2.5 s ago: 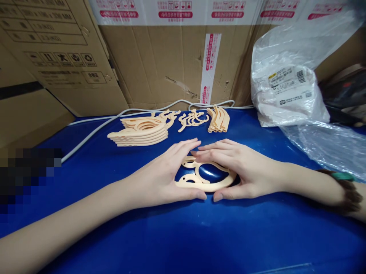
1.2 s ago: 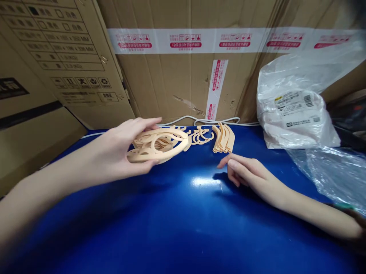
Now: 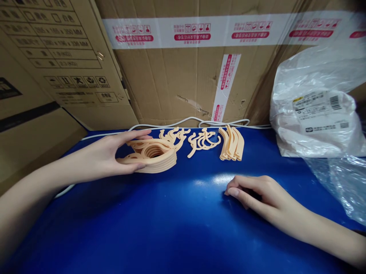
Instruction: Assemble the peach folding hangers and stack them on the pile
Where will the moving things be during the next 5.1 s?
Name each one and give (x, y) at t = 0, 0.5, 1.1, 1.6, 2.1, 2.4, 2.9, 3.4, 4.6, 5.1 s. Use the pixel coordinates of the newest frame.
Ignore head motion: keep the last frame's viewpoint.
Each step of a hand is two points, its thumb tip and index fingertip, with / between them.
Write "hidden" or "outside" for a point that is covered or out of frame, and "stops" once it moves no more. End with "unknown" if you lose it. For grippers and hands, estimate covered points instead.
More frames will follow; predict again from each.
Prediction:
left hand: (145, 162)/(150, 133) (145, 161)/(150, 132) (145, 160)/(150, 132) (144, 163)/(149, 131) (138, 147)/(136, 130) (138, 142)/(138, 132) (139, 145)/(138, 133) (134, 144)/(138, 133) (205, 222)/(215, 194) (206, 221)/(217, 195)
right hand: (229, 191)/(234, 204) (227, 190)/(235, 204) (228, 191)/(234, 203) (228, 192)/(234, 204) (229, 192)/(234, 204) (228, 191)/(233, 203) (229, 192)/(233, 204) (228, 191)/(231, 203) (228, 193)/(233, 204) (233, 199)/(230, 204)

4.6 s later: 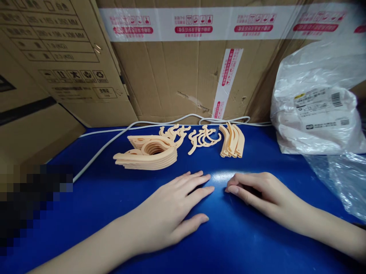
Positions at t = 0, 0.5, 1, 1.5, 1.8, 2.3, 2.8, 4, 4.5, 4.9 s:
peach curved hanger arm: hidden hidden hidden hidden hidden hidden (242, 139) (220, 197) (213, 192) (211, 179)
peach curved hanger arm: hidden hidden hidden hidden hidden hidden (238, 137) (217, 189) (214, 185) (212, 172)
left hand: (206, 218)/(216, 190) (208, 216)/(218, 191) (203, 215)/(215, 192) (201, 216)/(214, 194) (201, 220)/(213, 197) (207, 215)/(214, 197) (211, 204)/(220, 190) (210, 196)/(205, 190) (190, 192)/(193, 188) (188, 184)/(193, 177)
right hand: (229, 189)/(234, 200) (234, 195)/(231, 200) (240, 162)/(241, 169) (225, 133)/(243, 133) (226, 136)/(242, 141) (232, 134)/(241, 137) (237, 133)/(240, 134) (227, 200)/(223, 199) (231, 202)/(229, 192) (227, 184)/(227, 177)

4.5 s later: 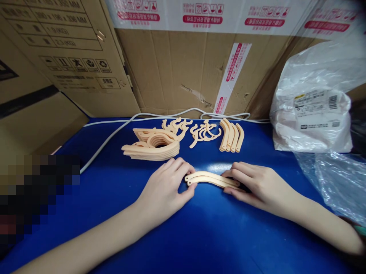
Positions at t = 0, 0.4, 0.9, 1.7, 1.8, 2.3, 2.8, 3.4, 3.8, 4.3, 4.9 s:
peach curved hanger arm: (212, 181) (211, 170) (213, 166) stops
peach curved hanger arm: (213, 176) (212, 165) (213, 161) stops
peach hanger hook: (194, 136) (194, 136) (194, 136) (195, 137) (194, 137) (197, 125) (189, 123) (178, 119) (177, 125) stops
left hand: (192, 181)/(194, 177) (190, 174)/(195, 168) (199, 190)/(201, 166) stops
right hand: (226, 190)/(225, 182) (224, 175)/(224, 169) (211, 142)/(211, 141) (197, 135)/(198, 135) (197, 134)/(199, 136) (199, 127)/(199, 128) (195, 120)/(196, 122) (175, 120)/(176, 120) (185, 120)/(187, 119) (201, 137)/(204, 139) (204, 135)/(207, 136)

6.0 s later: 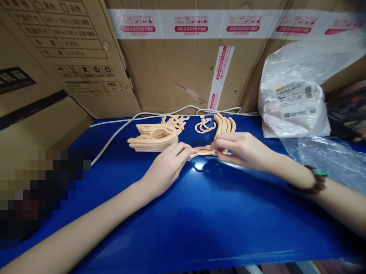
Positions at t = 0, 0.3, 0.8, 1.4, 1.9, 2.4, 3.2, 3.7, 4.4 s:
peach curved hanger arm: (207, 154) (207, 154) (207, 154) (209, 154) (218, 156) (193, 177) (175, 163) (175, 162) (180, 161)
peach hanger hook: (217, 151) (209, 147) (210, 132) (218, 131) (224, 126) (215, 136) (214, 138) (213, 137) (211, 136)
left hand: (190, 158)/(198, 152) (203, 161)/(204, 156) (203, 154)/(198, 145) (196, 159)/(192, 157) (202, 153)/(197, 153) (208, 150)/(209, 163) (192, 159)/(191, 160) (192, 158)/(191, 159) (199, 158)/(196, 159)
right hand: (216, 152)/(214, 154) (217, 137)/(213, 133) (208, 135)/(213, 143) (216, 134)/(219, 141) (222, 129)/(224, 137) (211, 142)/(212, 148) (211, 141)/(212, 144) (212, 140)/(211, 138) (212, 145)/(206, 129)

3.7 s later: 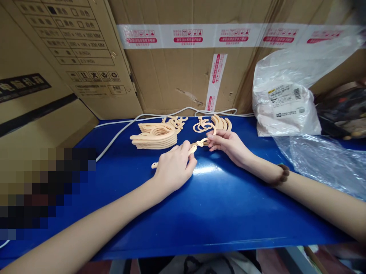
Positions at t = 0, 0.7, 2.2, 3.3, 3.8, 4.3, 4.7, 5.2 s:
peach curved hanger arm: (174, 158) (178, 156) (181, 156) (183, 157) (181, 156) (175, 166) (182, 165) (180, 166)
peach curved hanger arm: (199, 143) (199, 143) (199, 143) (199, 143) (199, 143) (199, 143) (208, 147) (204, 150)
peach hanger hook: (209, 134) (207, 134) (209, 138) (209, 142) (208, 141) (198, 136) (192, 135) (188, 137)
left hand: (190, 154)/(189, 155) (196, 153)/(193, 155) (201, 159)/(196, 159) (206, 161)/(200, 158) (201, 160)/(201, 154) (197, 159)/(199, 156) (200, 150)/(198, 153) (195, 150)/(195, 150)
right hand: (207, 137)/(207, 136) (207, 141)/(203, 127) (209, 143)/(202, 130) (209, 143)/(201, 133) (209, 143)/(200, 133) (212, 139)/(204, 122) (205, 149)/(201, 141) (207, 149)/(205, 151)

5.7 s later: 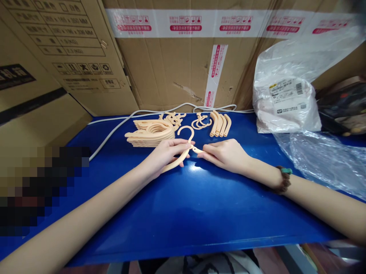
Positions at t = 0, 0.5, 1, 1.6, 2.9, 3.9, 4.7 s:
peach curved hanger arm: (176, 164) (176, 166) (177, 165) (179, 165) (171, 159) (171, 157) (192, 162)
peach curved hanger arm: (209, 154) (213, 154) (213, 154) (216, 154) (212, 141) (200, 128) (198, 128)
peach hanger hook: (189, 135) (195, 139) (193, 137) (192, 137) (188, 137) (189, 136) (198, 137)
left hand: (194, 145)/(197, 145) (197, 151)/(202, 150) (196, 151)/(201, 150) (195, 149)/(200, 156) (195, 155)/(190, 156) (194, 155)/(191, 153) (200, 164)/(197, 156)
right hand: (199, 155)/(208, 157) (199, 158)/(203, 157) (199, 158)/(205, 159) (196, 155)/(210, 162) (201, 148)/(205, 143) (203, 148)/(201, 143) (203, 143)/(203, 144)

